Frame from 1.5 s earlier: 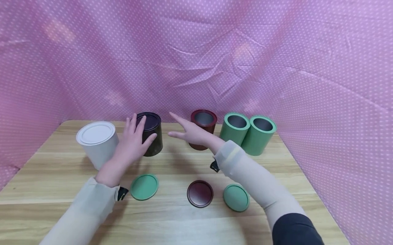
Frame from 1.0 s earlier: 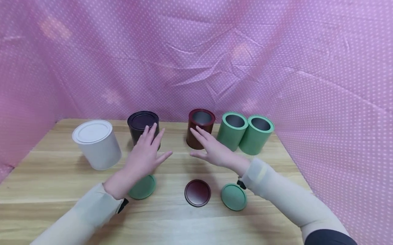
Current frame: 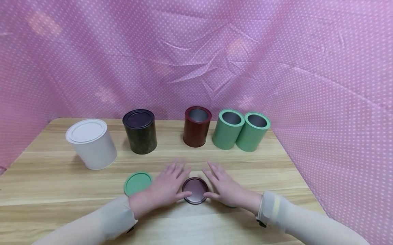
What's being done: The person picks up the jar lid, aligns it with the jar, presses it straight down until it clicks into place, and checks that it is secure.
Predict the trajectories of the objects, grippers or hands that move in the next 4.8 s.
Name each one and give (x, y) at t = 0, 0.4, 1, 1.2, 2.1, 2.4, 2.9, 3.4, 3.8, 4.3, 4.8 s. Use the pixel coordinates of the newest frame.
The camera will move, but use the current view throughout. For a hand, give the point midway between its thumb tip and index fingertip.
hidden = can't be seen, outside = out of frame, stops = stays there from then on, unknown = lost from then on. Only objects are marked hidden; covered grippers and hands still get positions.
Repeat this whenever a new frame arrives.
dark red jar lid: (195, 191) (195, 191) (195, 191) (195, 191) (194, 190) (194, 190) (195, 183) (197, 169) (197, 154) (199, 138) (199, 122)
left hand: (189, 180) (192, 189) (189, 189) (188, 189) (185, 190) (186, 190) (189, 185) (190, 168) (189, 153) (188, 137) (187, 120)
right hand: (201, 180) (199, 188) (197, 188) (197, 188) (197, 189) (197, 188) (197, 183) (199, 168) (199, 154) (201, 138) (202, 122)

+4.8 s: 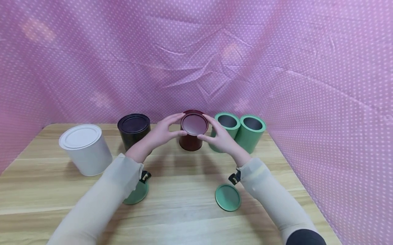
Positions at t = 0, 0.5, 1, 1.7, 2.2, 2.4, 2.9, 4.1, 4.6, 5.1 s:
dark red jar lid: (195, 125) (195, 115) (194, 110) (193, 114) (193, 117) stops
left hand: (183, 123) (184, 113) (184, 109) (183, 112) (183, 116) stops
right hand: (198, 125) (197, 115) (197, 110) (195, 114) (196, 117) stops

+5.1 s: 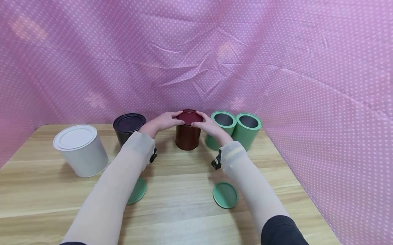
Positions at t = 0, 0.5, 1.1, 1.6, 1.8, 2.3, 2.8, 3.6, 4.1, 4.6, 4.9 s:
left hand: (181, 116) (181, 116) (180, 115) (181, 111) (184, 115) (201, 137) (216, 166) (217, 191) (213, 193) stops
right hand: (192, 117) (192, 117) (191, 116) (195, 115) (198, 120) (219, 142) (228, 168) (228, 194) unknown

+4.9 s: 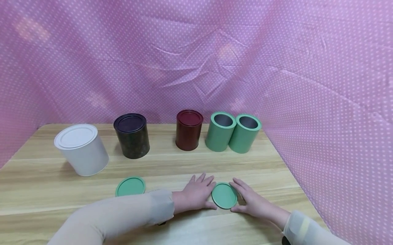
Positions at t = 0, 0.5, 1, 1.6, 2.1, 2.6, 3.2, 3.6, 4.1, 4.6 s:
green jar lid: (224, 195) (225, 194) (225, 192) (224, 182) (225, 170) (228, 153) (227, 134) (226, 123) (228, 117) (230, 115)
left hand: (213, 195) (214, 194) (215, 191) (215, 183) (215, 167) (218, 151) (217, 132) (216, 123) (219, 116) (220, 114)
right hand: (227, 195) (227, 194) (228, 192) (228, 182) (229, 170) (232, 153) (232, 135) (231, 124) (234, 119) (234, 116)

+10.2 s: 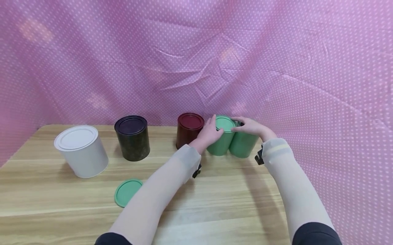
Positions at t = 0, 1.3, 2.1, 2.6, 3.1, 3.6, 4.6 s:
left hand: (216, 121) (186, 136) (147, 159) (131, 170) (124, 182) (122, 191) (124, 193)
right hand: (228, 123) (207, 130) (165, 161) (144, 179) (136, 184) (137, 190) (138, 191)

